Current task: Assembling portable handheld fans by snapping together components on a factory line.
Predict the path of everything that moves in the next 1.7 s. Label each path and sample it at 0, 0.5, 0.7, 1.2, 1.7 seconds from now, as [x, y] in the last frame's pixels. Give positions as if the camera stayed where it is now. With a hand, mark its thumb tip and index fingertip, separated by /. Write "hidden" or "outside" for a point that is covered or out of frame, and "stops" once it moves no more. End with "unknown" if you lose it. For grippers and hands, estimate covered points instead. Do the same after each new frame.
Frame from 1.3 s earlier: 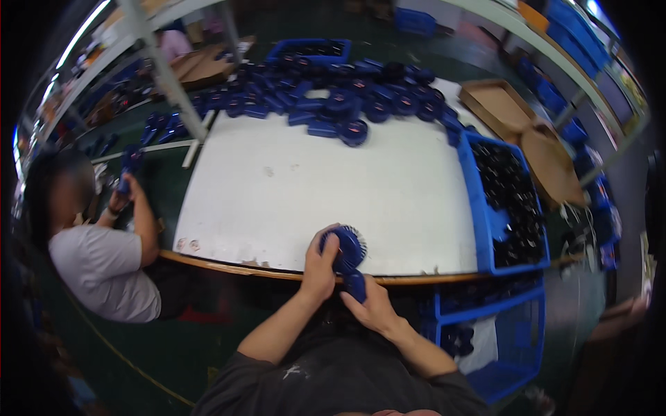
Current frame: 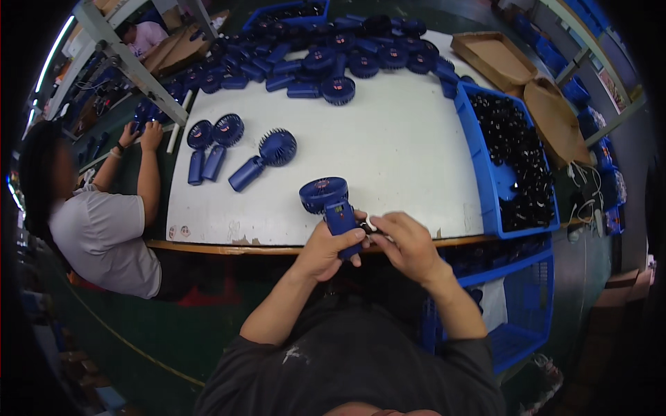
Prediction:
blue handheld fan: [333, 211] [338, 220] [409, 229] [472, 313] hidden
blue handheld fan: [265, 158] [265, 158] [265, 158] [267, 154] [373, 254]
left hand: [364, 234]/[365, 219] [348, 223]/[367, 222] [397, 236]/[368, 175] [270, 169]/[256, 141] [383, 265]/[372, 217]
right hand: [376, 236]/[373, 219] [350, 255]/[355, 214] [386, 261]/[394, 239] [462, 325]/[469, 323] [384, 285]/[372, 274]

